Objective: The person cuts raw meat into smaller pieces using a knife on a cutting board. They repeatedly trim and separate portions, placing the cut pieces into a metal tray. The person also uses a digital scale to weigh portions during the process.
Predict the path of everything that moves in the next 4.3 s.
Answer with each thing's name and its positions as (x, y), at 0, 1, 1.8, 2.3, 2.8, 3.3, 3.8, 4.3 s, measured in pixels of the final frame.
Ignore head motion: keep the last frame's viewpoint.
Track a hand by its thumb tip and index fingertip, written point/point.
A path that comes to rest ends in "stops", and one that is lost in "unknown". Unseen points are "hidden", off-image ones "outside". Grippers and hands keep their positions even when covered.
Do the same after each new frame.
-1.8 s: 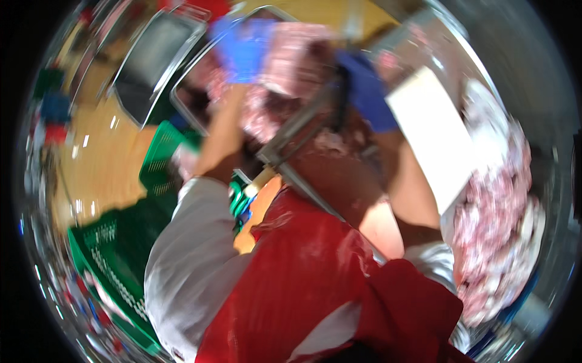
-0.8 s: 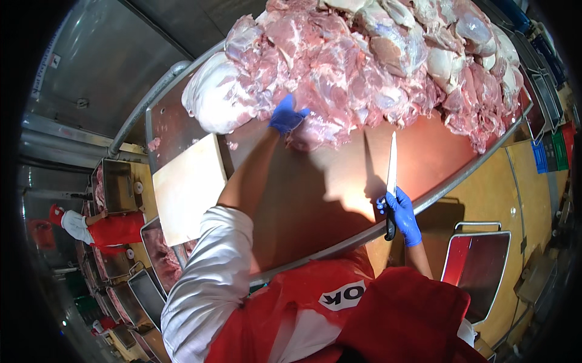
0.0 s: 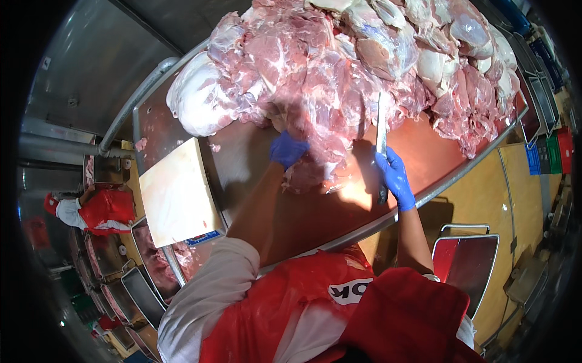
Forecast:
black-handled butcher knife: (381, 148) (344, 181) (337, 176) (332, 203) (379, 184) (274, 170) (314, 196) (325, 204)
large slab of raw meat: (318, 123) (305, 184) (303, 178) (358, 174) (337, 161) (337, 146) (345, 148) (346, 154)
long strip of raw meat: hidden hidden hidden hidden hidden (315, 215) (319, 229) (315, 230)
left hand: (308, 146)/(292, 140) (273, 200)/(259, 176) (290, 163)/(261, 125) (333, 146)/(348, 112) (272, 174)/(262, 172) (289, 188)/(283, 191) (304, 202)/(296, 203) (295, 215)/(289, 212)
right hand: (377, 156)/(373, 153) (345, 193)/(344, 194) (337, 193)/(333, 185) (329, 215)/(327, 217) (374, 197)/(370, 195) (295, 177)/(294, 172) (326, 194)/(324, 190) (336, 206)/(336, 202)

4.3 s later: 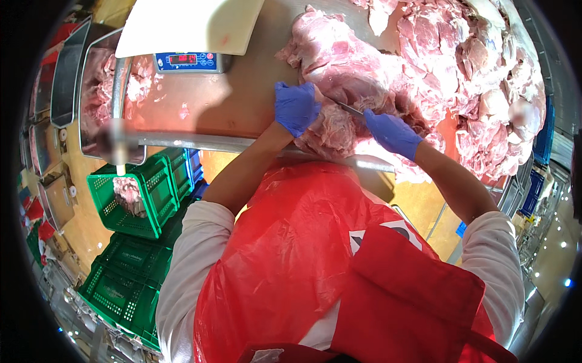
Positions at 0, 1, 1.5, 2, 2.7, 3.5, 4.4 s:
black-handled butcher knife: (355, 111) (308, 98) (392, 169) (375, 175) (403, 119) (398, 120) (403, 176)
large slab of raw meat: (373, 86) (374, 79) (376, 88) (376, 88) (376, 88) (376, 88) (384, 117)
long strip of raw meat: (327, 129) (332, 138) (364, 160) (447, 211) hidden outside hidden
left hand: (317, 100)/(312, 93) (311, 127)/(307, 116) (347, 157)/(350, 148) (447, 199)/(460, 173) unknown
right hand: (367, 121)/(365, 117) (339, 106)/(336, 101) (408, 178)/(406, 172) (387, 156)/(387, 151) (392, 137)/(391, 139) (391, 139)/(387, 144) (388, 170)/(384, 166)

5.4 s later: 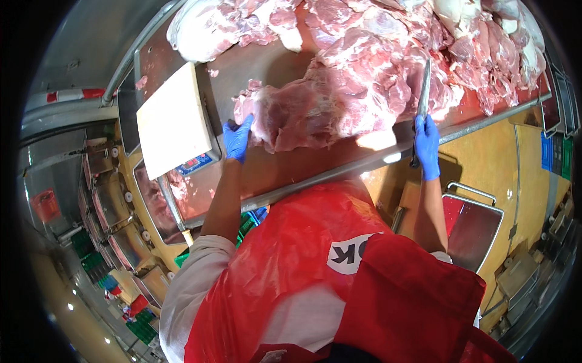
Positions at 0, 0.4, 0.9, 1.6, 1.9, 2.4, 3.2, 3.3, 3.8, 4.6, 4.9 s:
black-handled butcher knife: (423, 107) (386, 105) (394, 106) (337, 88) (355, 129) (358, 174) (352, 184) (357, 176) (329, 169) (318, 111) (319, 124)
large slab of raw meat: (364, 91) (368, 93) (391, 91) (385, 91) (373, 97) stops
round meat chunk with white fat: hidden hidden hidden (280, 109) (296, 113) (297, 118) (285, 137) (282, 138) (272, 150) (161, 117) (140, 127)
left hand: (255, 115)/(244, 112) (270, 102)/(264, 90) (335, 114)/(332, 96) (265, 134)/(262, 120) (305, 95)/(303, 74) (296, 102)/(294, 92) (286, 134)/(289, 121) (282, 137)/(283, 123) (269, 152)/(259, 138) (145, 110)/(129, 108) (133, 121)/(118, 114)
right hand: (418, 116)/(414, 120) (384, 118)/(383, 108) (387, 118)/(383, 113) (340, 116)/(347, 112) (354, 145)/(359, 140) (368, 188)/(370, 182) (360, 202)/(365, 199) (359, 196)/(365, 192) (335, 183)/(335, 179) (312, 123)/(314, 125) (311, 127)/(313, 132)

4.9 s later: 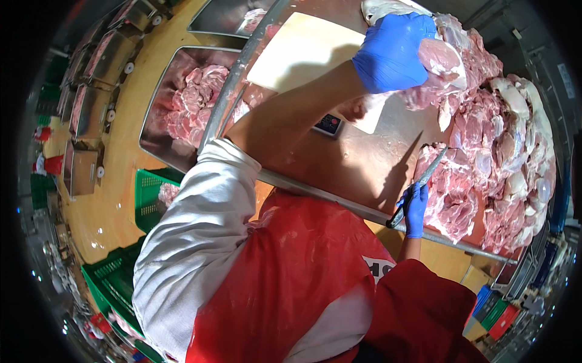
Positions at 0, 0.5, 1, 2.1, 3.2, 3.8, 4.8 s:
black-handled butcher knife: (420, 184) (324, 128) (410, 147) (392, 148) stops
round meat chunk with white fat: (427, 77) (254, 46) (165, 111) (164, 110) (166, 110) (252, 63) (328, 56)
left hand: (431, 67)/(428, 41) (238, 16)/outside (140, 96)/(131, 84) (142, 104)/(136, 93) (139, 96)/(136, 86) (236, 34)/(221, 11) (310, 57)/(312, 54)
right hand: (417, 183)/(413, 186) (331, 140)/(334, 139) (407, 145)/(409, 144) (275, 63)/(284, 44) (335, 55)/(344, 51) (366, 114)/(356, 103) (354, 52)/(343, 48)

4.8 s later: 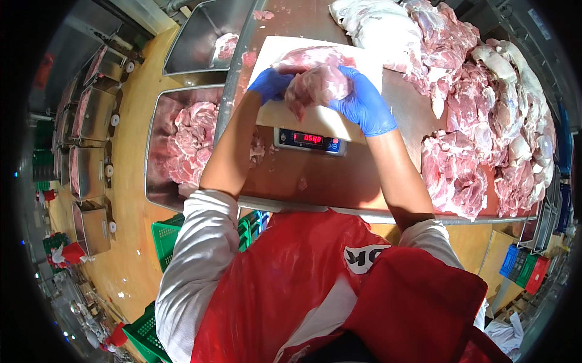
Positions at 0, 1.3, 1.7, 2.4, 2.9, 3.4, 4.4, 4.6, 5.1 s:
black-handled butcher knife: (395, 148) (395, 148) (395, 149) (375, 50) (427, 81) (335, 54) (382, 77) (355, 79) (334, 97)
round meat chunk with white fat: (315, 77) (335, 81) (348, 83) (330, 77) (320, 75) (307, 71) (326, 70) (318, 73) (325, 73)
left hand: (296, 81)/(297, 76) (307, 98)/(304, 63) (342, 88)/(341, 70) (320, 103)/(316, 72) (304, 96)/(295, 72) (301, 83)/(290, 72) (331, 77)/(323, 55) (324, 76)/(316, 57) (320, 76)/(312, 63)
right hand: (341, 69)/(328, 67) (420, 128)/(423, 126) (395, 176)/(404, 166) (366, 86)/(367, 83) (414, 93)/(409, 89) (342, 73)/(345, 75) (378, 84)/(375, 90) (357, 82)/(359, 90) (334, 109)/(337, 105)

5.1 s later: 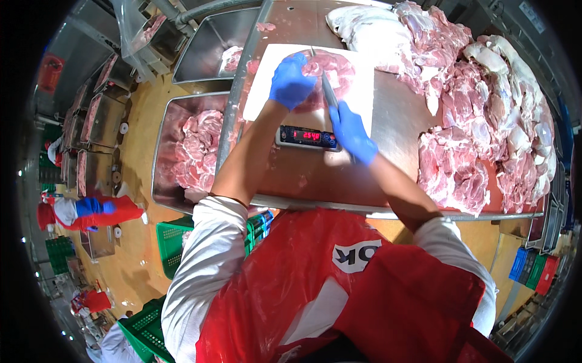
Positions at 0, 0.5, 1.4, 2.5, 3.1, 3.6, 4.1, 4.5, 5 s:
black-handled butcher knife: (329, 95) (346, 105) (312, 106) (325, 111) (362, 129) (413, 150) (352, 124) (357, 106) (357, 68)
round meat chunk with white fat: (323, 78) (318, 80) (325, 80) (314, 83) (300, 92) (300, 92) (306, 90) (322, 76) (320, 69)
thin meat trimming: hidden (273, 72) (290, 57) (283, 29) (265, 17) hidden hidden hidden hidden
left hand: (315, 75)/(307, 63) (278, 69)/(276, 65) (289, 44)/(293, 46) (283, 28)/(281, 19) outside (247, 52)/(247, 57) (291, 65)/(289, 64) (327, 87)/(322, 64) (339, 90)/(329, 53)
right hand: (329, 106)/(333, 103) (349, 124)/(356, 123) (308, 106)/(311, 101) (314, 106)/(325, 107) (372, 136)/(375, 142) (409, 151)/(406, 158) (351, 108)/(346, 109) (358, 98)/(351, 97) (353, 52)/(351, 58)

